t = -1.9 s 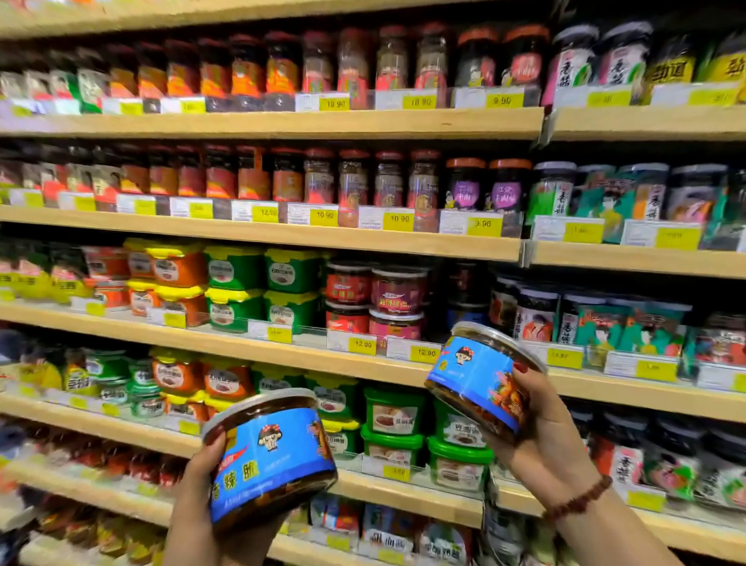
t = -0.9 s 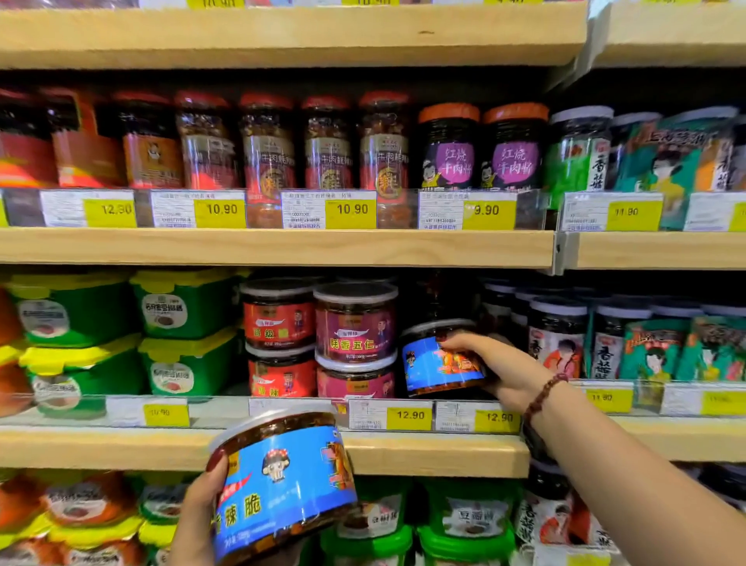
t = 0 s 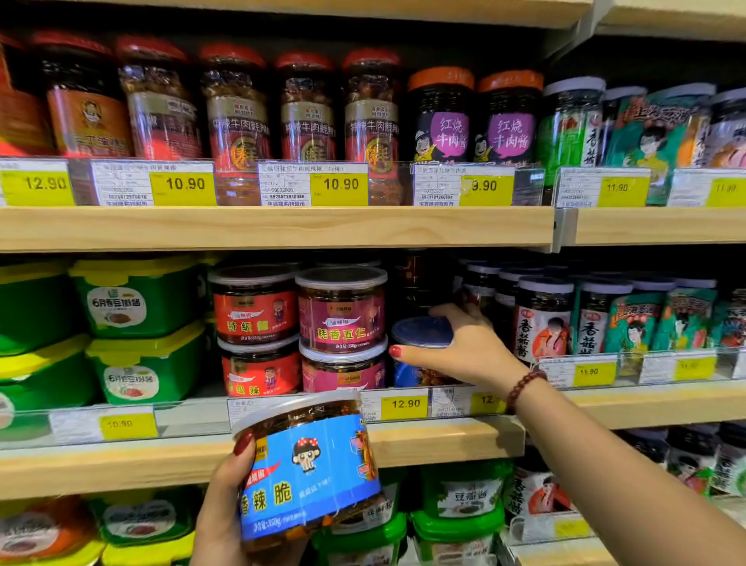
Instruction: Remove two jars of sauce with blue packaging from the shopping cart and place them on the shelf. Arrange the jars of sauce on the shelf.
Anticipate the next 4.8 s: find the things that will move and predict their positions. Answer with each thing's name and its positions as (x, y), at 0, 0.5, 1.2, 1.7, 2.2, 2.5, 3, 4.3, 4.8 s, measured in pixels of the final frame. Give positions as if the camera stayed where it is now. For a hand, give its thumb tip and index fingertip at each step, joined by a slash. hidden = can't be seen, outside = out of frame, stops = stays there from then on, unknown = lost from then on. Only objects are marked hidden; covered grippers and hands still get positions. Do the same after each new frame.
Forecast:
blue-label sauce jar: (425, 354) (436, 357) (440, 357) (453, 356) (448, 370) (445, 378) (445, 378) (445, 378) hidden
blue-label sauce jar: hidden (323, 439) (357, 385) (392, 361) (446, 334) (459, 312) (449, 309) (430, 325) hidden
right hand: (393, 348)/(421, 320) (437, 353)/(420, 327) (440, 351)/(432, 335) (460, 358)/(444, 343) (451, 399)/(458, 311) (480, 363)/(481, 299) (444, 349)/(474, 297) (288, 521)/(298, 469) outside

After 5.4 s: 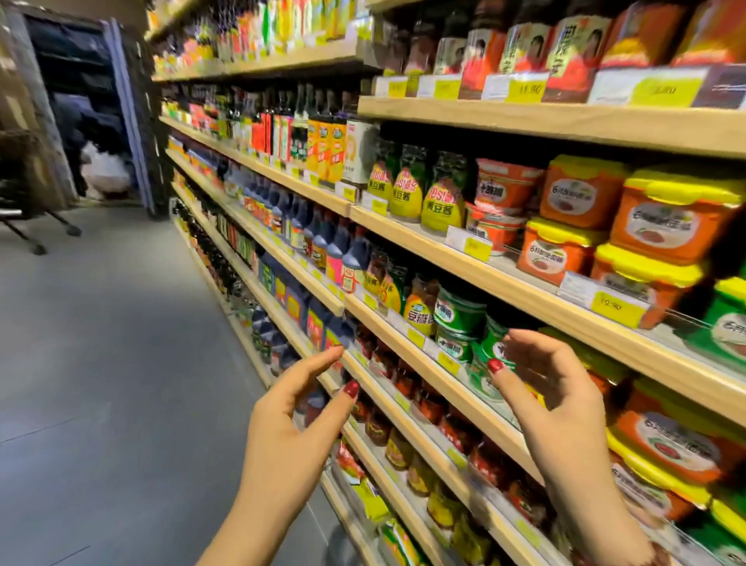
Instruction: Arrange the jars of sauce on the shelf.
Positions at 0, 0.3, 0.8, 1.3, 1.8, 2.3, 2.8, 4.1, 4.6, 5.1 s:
green tub with yellow lid: (723, 327) (723, 327) (723, 327) (723, 327) (723, 327) (723, 327) (723, 327) outside stops
left hand: (354, 391)/(352, 350) (407, 315)/(408, 281) (559, 237)/(534, 199) (595, 257)/(546, 213) (588, 255)/(534, 201) (587, 256)/(530, 192) (587, 273)/(575, 225) outside/(727, 249) outside/(733, 267) outside/(726, 248)
right hand: (489, 370)/(503, 336) (498, 301)/(515, 276) (608, 274)/(690, 249) (590, 248)/outside (591, 249)/outside (591, 248)/outside (630, 281)/(721, 254) outside outside outside

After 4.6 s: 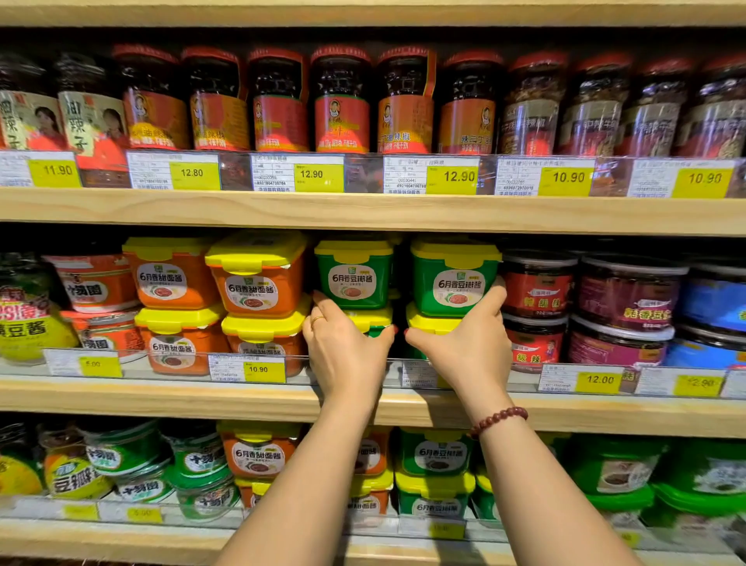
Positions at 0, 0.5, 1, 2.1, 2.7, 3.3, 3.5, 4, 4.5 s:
red-label sauce jar: (537, 281) (537, 281) (537, 281) (537, 282) (533, 285) (531, 290) (531, 290) (555, 290) (555, 290)
red-label sauce jar: (534, 341) (534, 341) (534, 341) (536, 339) (532, 341) (531, 347) (533, 347) (570, 350) (570, 350)
purple-label sauce jar: (627, 293) (627, 293) (627, 293) (632, 293) (630, 292) (630, 292) (630, 291) (645, 290) (634, 289)
purple-label sauce jar: (617, 349) (617, 349) (617, 349) (624, 348) (622, 349) (623, 349) (624, 349) (644, 349) (630, 348)
left hand: (390, 321)/(322, 301) (391, 324)/(308, 291) (408, 342)/(368, 301) (578, 330)/(512, 303) (597, 331)/(498, 301) (576, 342)/(501, 309) (576, 342)/(502, 307) (618, 342)/(558, 296) (672, 336)/(599, 295)
right hand: (404, 328)/(482, 292) (404, 328)/(482, 292) (457, 335)/(495, 303) (620, 342)/(670, 304) (597, 333)/(659, 303) (595, 332)/(647, 317) (595, 331)/(648, 313) (681, 335)/(698, 308) (715, 337)/outside

